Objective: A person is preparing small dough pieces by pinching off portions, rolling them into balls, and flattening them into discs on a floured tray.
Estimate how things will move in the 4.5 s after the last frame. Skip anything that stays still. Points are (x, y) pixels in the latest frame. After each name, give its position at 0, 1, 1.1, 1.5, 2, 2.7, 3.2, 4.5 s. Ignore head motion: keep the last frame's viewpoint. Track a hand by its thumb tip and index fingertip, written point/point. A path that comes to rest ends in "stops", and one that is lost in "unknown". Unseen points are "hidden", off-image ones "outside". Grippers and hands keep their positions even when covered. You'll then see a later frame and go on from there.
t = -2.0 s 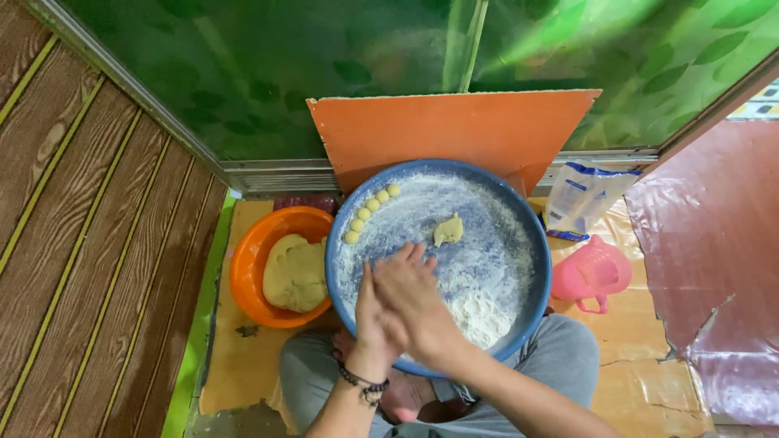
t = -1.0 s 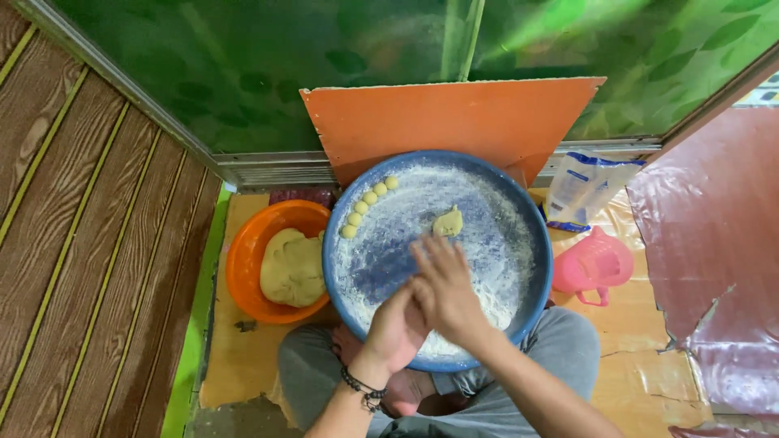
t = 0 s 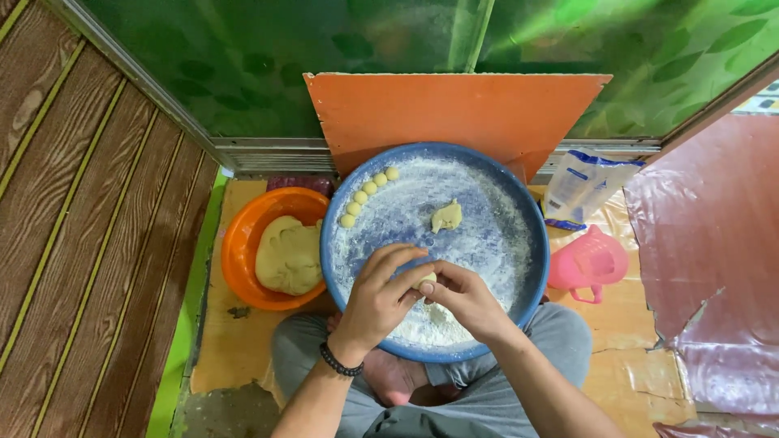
small pale yellow dough piece: (426, 280) (427, 281) (428, 281) (426, 288) (470, 289) (487, 295) (445, 298) hidden
left hand: (435, 281)/(440, 259) (429, 288)/(429, 262) (422, 295)/(426, 274) (424, 302)/(425, 280) (364, 411)/(361, 408) (364, 375)/(356, 372) (418, 305)/(418, 306) (396, 238)/(428, 234)
right hand: (419, 282)/(413, 280) (427, 290)/(428, 261) (429, 297)/(434, 276) (434, 299)/(429, 286) (477, 293)/(477, 281) (492, 296)/(493, 289) (448, 292)/(451, 290) (395, 279)/(402, 229)

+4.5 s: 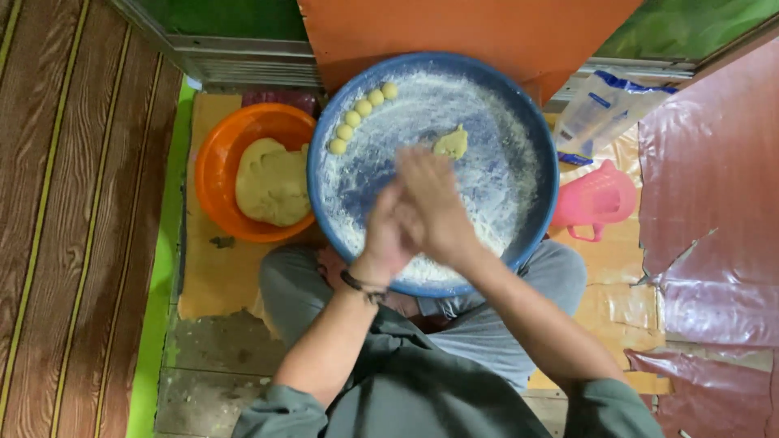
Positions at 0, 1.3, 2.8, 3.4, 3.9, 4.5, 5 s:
small pale yellow dough piece: hidden hidden (439, 184) (447, 195) (430, 192) (431, 195) (429, 200)
left hand: (392, 165)/(428, 162) (386, 166)/(422, 147) (435, 191)/(446, 170) (454, 214)/(457, 170) (440, 203)/(437, 173) (432, 197)/(437, 192) (441, 210)/(438, 175)
right hand: (390, 210)/(399, 154) (376, 249)/(372, 194) (441, 197)/(441, 167) (454, 199)/(446, 189) (442, 200)/(442, 179) (437, 202)/(436, 189) (437, 200)/(432, 191)

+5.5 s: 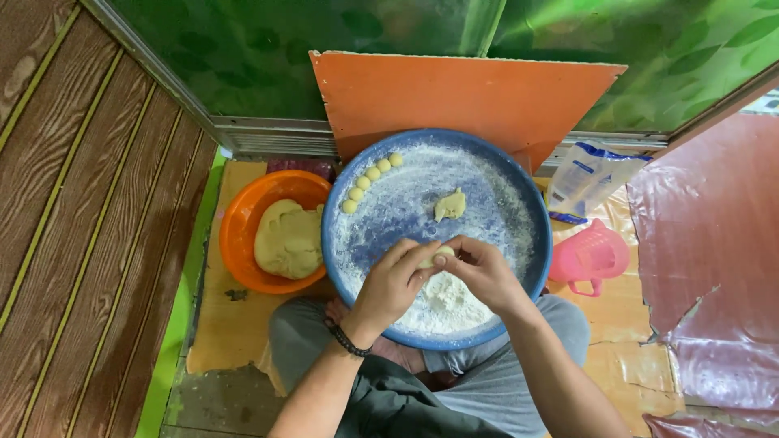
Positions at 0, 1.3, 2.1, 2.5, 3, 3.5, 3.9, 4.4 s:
small pale yellow dough piece: (438, 255) (445, 259) (457, 247) (452, 232) (464, 237) (450, 244) (442, 248) (432, 253)
left hand: (432, 266)/(442, 243) (444, 270)/(445, 272) (444, 275)/(447, 272) (456, 254)/(461, 247) (458, 268)/(472, 259) (448, 280)/(458, 273) (429, 268)/(441, 262) (441, 268)/(445, 263)
right hand: (437, 257)/(437, 258) (451, 260)/(441, 251) (467, 227)/(463, 221) (454, 222)/(444, 206) (473, 203)/(462, 196) (448, 203)/(445, 204) (423, 254)/(423, 242) (448, 227)/(439, 217)

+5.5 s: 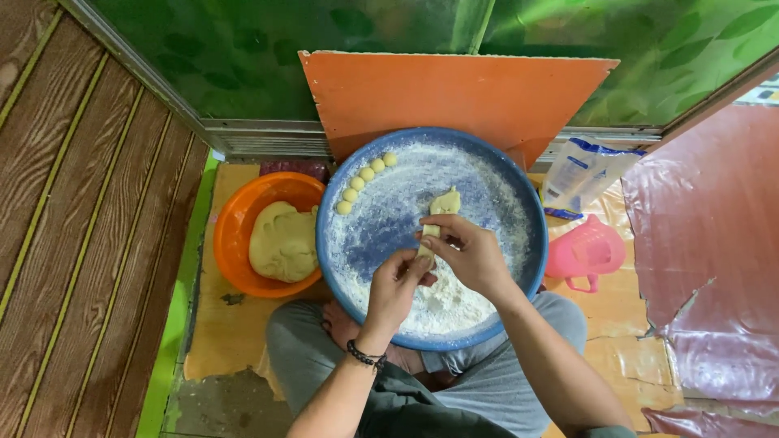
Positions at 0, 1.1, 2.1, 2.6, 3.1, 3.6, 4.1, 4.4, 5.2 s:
small pale yellow dough piece: (428, 241) (433, 244) (424, 257) (426, 259) (429, 257) (421, 243) (417, 239) (423, 243) (421, 254)
left hand: (425, 259)/(430, 258) (427, 275)/(429, 278) (423, 267)/(424, 248) (423, 267)/(426, 261) (416, 268)/(417, 259) (407, 255)/(402, 244) (418, 261)/(398, 232) (407, 255)/(400, 230) (423, 255)/(420, 246)
right hand: (425, 240)/(420, 219) (439, 223)/(438, 204) (429, 253)/(423, 239) (431, 265)/(427, 249) (443, 253)/(438, 244) (445, 237)/(443, 225) (413, 257)/(423, 236) (431, 243)/(429, 227) (431, 260)/(427, 245)

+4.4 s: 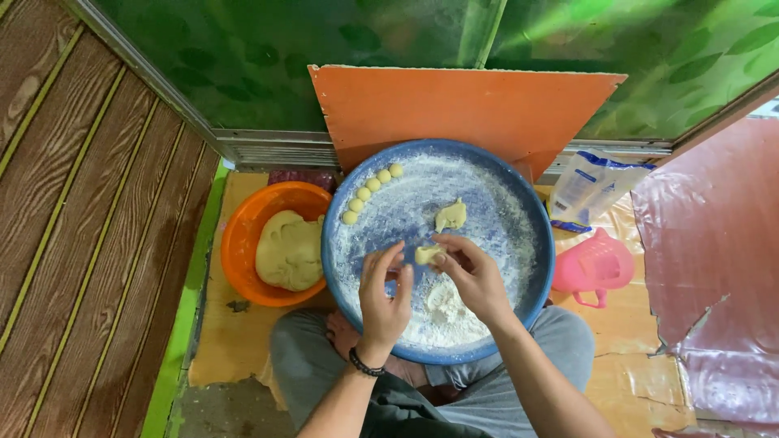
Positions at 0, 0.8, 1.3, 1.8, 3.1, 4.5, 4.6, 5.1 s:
small pale yellow dough piece: (427, 254) (424, 266) (425, 266) (424, 265) (430, 276) (437, 275) (432, 273) (437, 261)
left hand: (411, 266)/(404, 242) (426, 267)/(424, 258) (416, 270)/(416, 258) (407, 267)/(408, 255) (430, 285)/(440, 261) (421, 284)/(424, 273) (413, 277)/(415, 265) (433, 300)/(432, 266)
right hand: (435, 255)/(434, 238) (435, 272)/(431, 257) (443, 269)/(437, 258) (444, 264)/(438, 254) (443, 269)/(433, 259) (455, 268)/(451, 262) (455, 271)/(449, 263) (431, 280)/(441, 259)

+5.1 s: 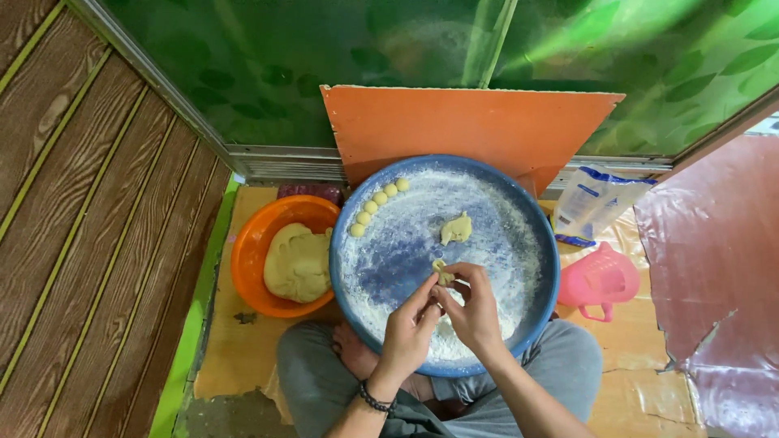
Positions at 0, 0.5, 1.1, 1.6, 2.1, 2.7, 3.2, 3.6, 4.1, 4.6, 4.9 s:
small pale yellow dough piece: (442, 273) (428, 290) (433, 291) (431, 291) (434, 286) (431, 269) (438, 278) (420, 297) (432, 297) stops
left hand: (437, 311)/(436, 277) (438, 297)/(432, 284) (423, 288)/(422, 278) (409, 290)/(410, 280) (399, 285)/(400, 273) (404, 285)/(401, 268) (423, 297)/(422, 273) (430, 304)/(428, 294) (425, 301)/(425, 293) (409, 290)/(410, 285) (408, 294)/(409, 287)
right hand: (436, 291)/(446, 271) (438, 296)/(437, 283) (447, 290)/(443, 287) (454, 287)/(449, 281) (468, 282)/(462, 276) (455, 275)/(455, 264) (447, 287)/(443, 269) (436, 305)/(431, 296) (451, 289)/(446, 286) (456, 289)/(448, 283) (462, 291)/(453, 286)

